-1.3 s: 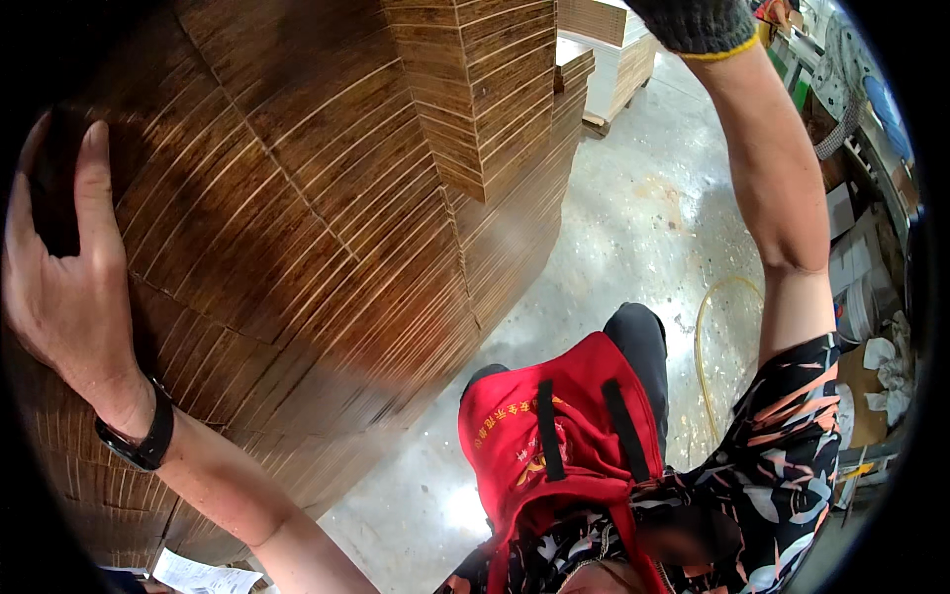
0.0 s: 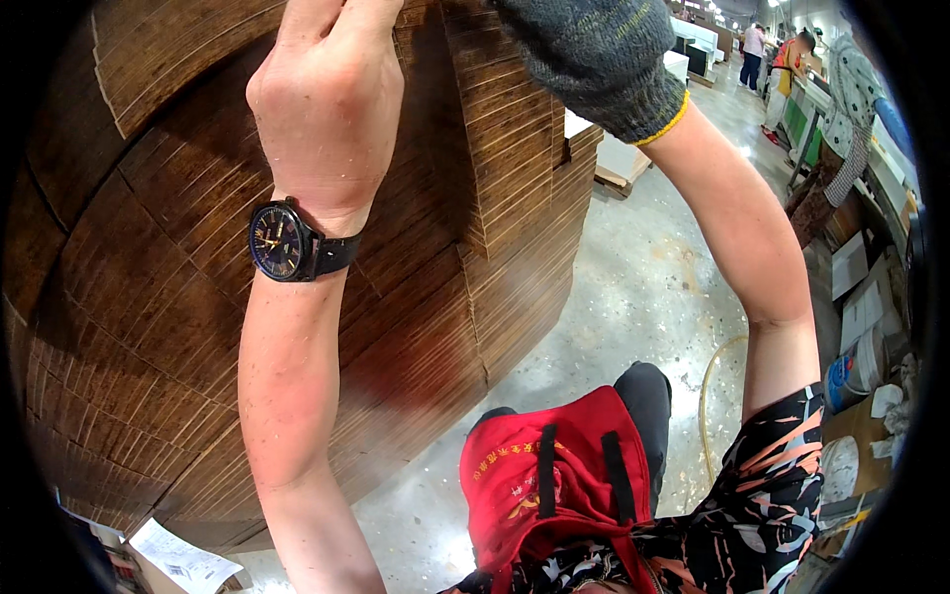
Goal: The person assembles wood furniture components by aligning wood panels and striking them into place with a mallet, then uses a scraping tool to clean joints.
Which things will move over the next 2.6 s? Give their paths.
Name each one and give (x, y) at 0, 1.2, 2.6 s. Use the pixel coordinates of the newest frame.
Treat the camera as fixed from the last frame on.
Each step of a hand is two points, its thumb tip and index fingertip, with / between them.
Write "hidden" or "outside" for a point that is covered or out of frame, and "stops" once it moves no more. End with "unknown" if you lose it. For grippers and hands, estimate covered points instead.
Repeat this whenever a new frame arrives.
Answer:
thin metal scraper blade: hidden (427, 10) (433, 62)
left hand: outside (384, 38)/(388, 23) (387, 100)/(402, 80)
right hand: (519, 12)/outside (516, 55)/(463, 8) (533, 106)/(491, 68)

